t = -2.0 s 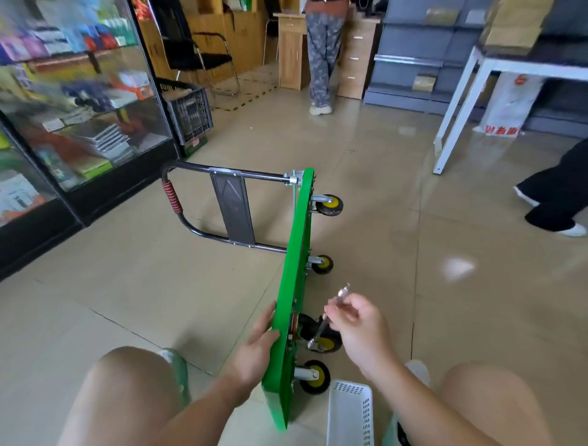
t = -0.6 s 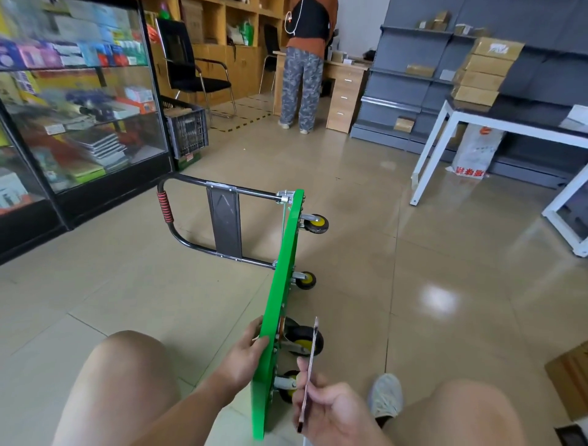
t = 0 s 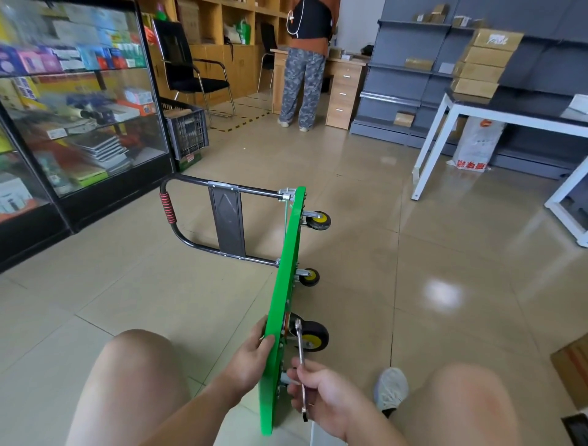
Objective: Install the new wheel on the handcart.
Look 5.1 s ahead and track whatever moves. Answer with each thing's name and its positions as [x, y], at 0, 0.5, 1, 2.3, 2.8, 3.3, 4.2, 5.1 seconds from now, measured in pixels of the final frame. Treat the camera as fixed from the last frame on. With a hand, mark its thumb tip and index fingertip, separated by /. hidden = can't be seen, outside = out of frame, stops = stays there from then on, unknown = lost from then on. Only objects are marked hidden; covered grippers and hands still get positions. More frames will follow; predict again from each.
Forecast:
silver metal wrench: [301, 370] [290, 376] [285, 375] [287, 381] [282, 377] stops
right hand: [293, 372]/[287, 366] [282, 376]/[278, 382] [277, 376]/[272, 380] [279, 381]/[277, 385] [275, 373]/[272, 379] [275, 378]/[272, 370] [280, 381]/[276, 372] [278, 382]/[276, 372]

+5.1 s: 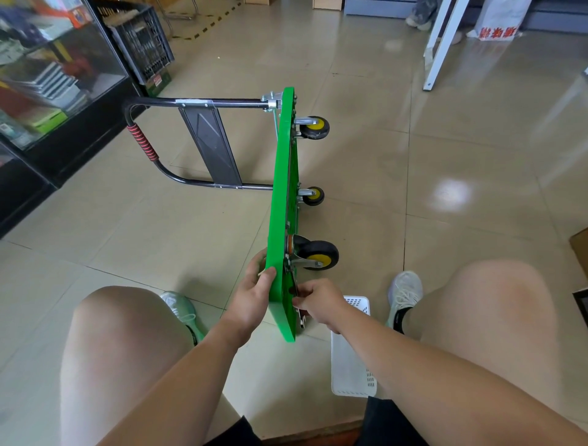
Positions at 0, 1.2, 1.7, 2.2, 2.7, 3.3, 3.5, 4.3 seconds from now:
silver metal wrench: [297, 294] [290, 290] [305, 306] [295, 293] [293, 299] [304, 308] [303, 304] [294, 293]
right hand: [289, 302]/[285, 294] [281, 283]/[281, 289] [301, 313]/[296, 312] [289, 300]/[286, 294] [287, 302]/[284, 304] [299, 310]/[298, 314] [299, 309]/[294, 308] [288, 299]/[280, 295]

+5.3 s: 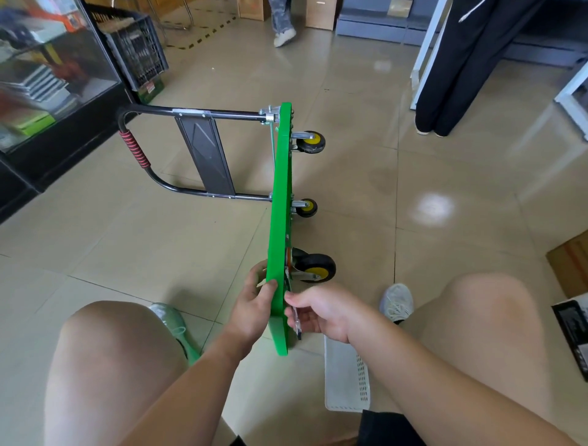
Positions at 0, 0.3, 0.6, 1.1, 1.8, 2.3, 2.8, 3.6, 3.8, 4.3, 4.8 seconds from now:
silver metal wrench: [292, 304] [301, 322] [291, 314] [294, 306] [292, 310] [294, 298] [296, 318] [295, 303] [292, 303] [293, 314] [299, 285]
right hand: [283, 299]/[283, 306] [295, 325]/[288, 322] [285, 319]/[279, 309] [289, 312]/[279, 301] [281, 306]/[282, 312] [286, 291]/[287, 297] [291, 323]/[286, 319] [292, 312]/[282, 303] [292, 313]/[281, 304] [286, 313]/[279, 310] [288, 277]/[288, 283]

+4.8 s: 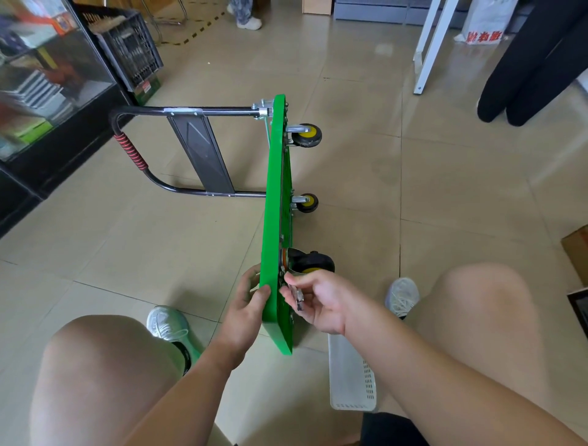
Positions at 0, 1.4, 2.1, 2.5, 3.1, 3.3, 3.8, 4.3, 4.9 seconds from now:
silver metal wrench: [293, 289] [287, 320] [287, 314] [290, 311] [298, 322] [294, 329] [288, 311] [288, 317] [293, 309]
right hand: [282, 281]/[281, 287] [281, 324]/[274, 315] [282, 315]/[272, 307] [282, 305]/[280, 314] [291, 320]/[290, 326] [290, 330]/[286, 331] [284, 316]/[275, 309] [283, 313]/[278, 320] [284, 304]/[284, 313]

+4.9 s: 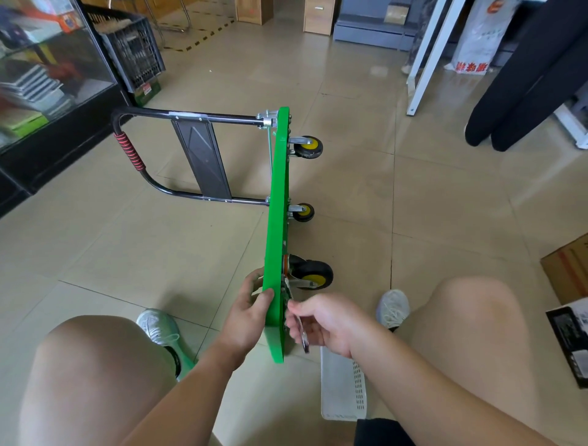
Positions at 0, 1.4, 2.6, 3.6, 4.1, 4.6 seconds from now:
silver metal wrench: [296, 314] [289, 321] [289, 324] [292, 308] [303, 315] [292, 325]
right hand: [287, 308]/[286, 318] [282, 312]/[280, 321] [285, 325]/[277, 323] [283, 296]/[283, 306] [294, 306]/[292, 319] [286, 324]/[281, 330]

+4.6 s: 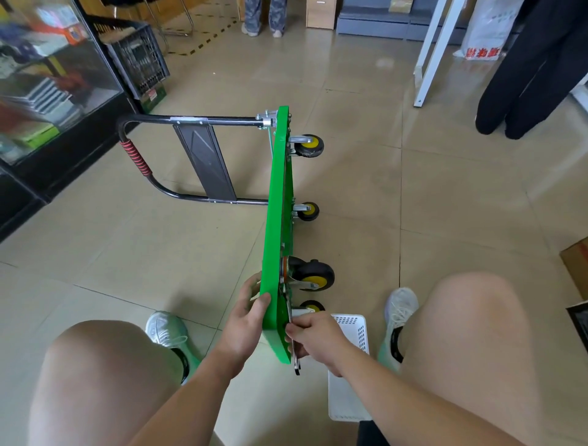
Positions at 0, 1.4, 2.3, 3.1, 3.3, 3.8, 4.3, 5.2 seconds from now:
silver metal wrench: [292, 328] [288, 324] [297, 332] [287, 325] [293, 321] [292, 315] [290, 298] [287, 326]
right hand: [287, 327]/[281, 333] [280, 314]/[280, 328] [292, 325]/[290, 334] [283, 318]/[279, 331] [288, 319]/[283, 328] [284, 303]/[284, 318] [281, 292]/[277, 298] [285, 323]/[276, 329]

